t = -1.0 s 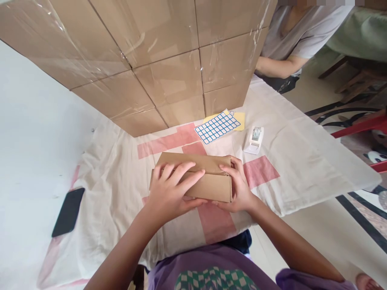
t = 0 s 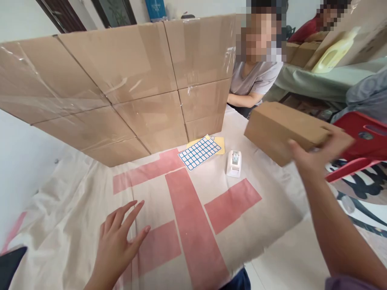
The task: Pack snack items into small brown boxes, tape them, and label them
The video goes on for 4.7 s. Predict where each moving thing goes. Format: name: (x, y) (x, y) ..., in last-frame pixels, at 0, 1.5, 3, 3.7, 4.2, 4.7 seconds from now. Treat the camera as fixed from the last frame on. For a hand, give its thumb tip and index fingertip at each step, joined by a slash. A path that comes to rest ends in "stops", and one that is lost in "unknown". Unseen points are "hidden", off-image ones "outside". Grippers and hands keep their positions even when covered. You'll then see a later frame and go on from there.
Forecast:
small brown cardboard box: hidden (73, 133) (127, 224) (127, 224) (124, 246) (122, 232)
purple tissue pack: hidden (65, 140) (109, 178) (83, 208) (122, 209) (127, 213)
left hand: (144, 223)/(143, 203) (62, 139)/(63, 139) (76, 188)/(86, 178) (0, 234)/(29, 210) (81, 235)/(89, 192) (79, 238)/(85, 194)
right hand: (274, 136)/(305, 122) (70, 144)/(78, 127) outside (71, 256)/outside (105, 238)/(85, 195) (113, 259)/(86, 213)

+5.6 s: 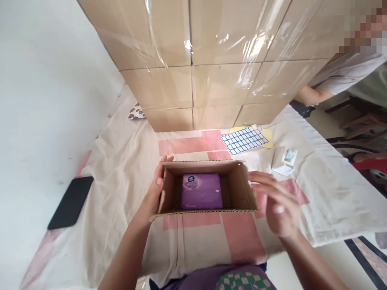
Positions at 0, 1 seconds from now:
small brown cardboard box: (206, 188) (204, 179)
left hand: (161, 174)/(164, 155) (204, 204)/(206, 181)

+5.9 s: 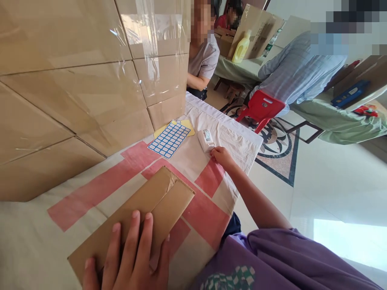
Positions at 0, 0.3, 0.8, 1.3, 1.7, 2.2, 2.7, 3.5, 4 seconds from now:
small brown cardboard box: (136, 226) (136, 230) (139, 224) (139, 222) (139, 220) (143, 218) (148, 225) (156, 234) (153, 228)
piece of clear tape: hidden hidden hidden hidden hidden (208, 156) (162, 219) (148, 218) hidden
left hand: (159, 241)/(148, 214) (162, 240)/(144, 219) (163, 239)/(146, 218) (161, 238)/(145, 214) (159, 237)/(145, 211) (162, 236)/(144, 212) (163, 229)/(147, 209) (163, 234)/(136, 222) (164, 234)/(153, 219)
right hand: (211, 153)/(211, 155) (212, 154)/(214, 157) (216, 143)/(215, 153) (210, 148)/(209, 150) (209, 146)/(208, 150) (207, 149)/(205, 154) (160, 212)/(140, 219) (152, 223)/(109, 185) (147, 212)/(113, 179)

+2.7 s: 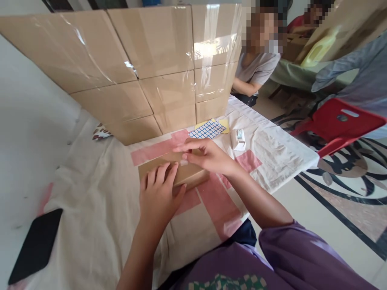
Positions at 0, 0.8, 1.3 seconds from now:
piece of clear tape: (183, 160) (175, 165) hidden
right hand: (183, 155)/(172, 152) (177, 168)/(163, 136) (176, 165)/(165, 137)

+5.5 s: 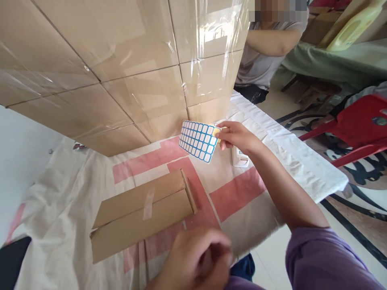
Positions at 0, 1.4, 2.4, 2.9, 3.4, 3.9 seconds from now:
small brown cardboard box: (144, 213) (144, 213) (144, 213) (129, 193) (129, 197) (126, 196)
sheet of blue-bordered labels: (199, 140) (219, 131) (208, 147) stops
small white label sticker: hidden (205, 154) (174, 202) (175, 187) (169, 197) (168, 197)
right hand: (213, 135)/(216, 132) (230, 137)/(237, 142) (178, 199)/(178, 204) (177, 189)/(175, 191) (169, 201)/(170, 201) (166, 202)/(169, 201)

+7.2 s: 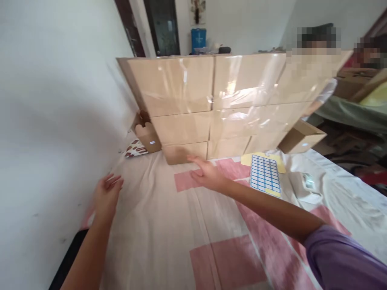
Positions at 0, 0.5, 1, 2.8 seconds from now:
small brown cardboard box: (147, 133) (147, 131) (93, 142) (244, 210)
white snack packet with brown pattern: (135, 148) (132, 141) (87, 169) (187, 192)
left hand: (124, 178)/(116, 174) (138, 140)/(136, 140) (95, 164)/(90, 167) (185, 241)/(185, 242)
right hand: (191, 173)/(186, 160) (145, 129)/(158, 120) (123, 147)/(115, 140) (263, 237)/(248, 221)

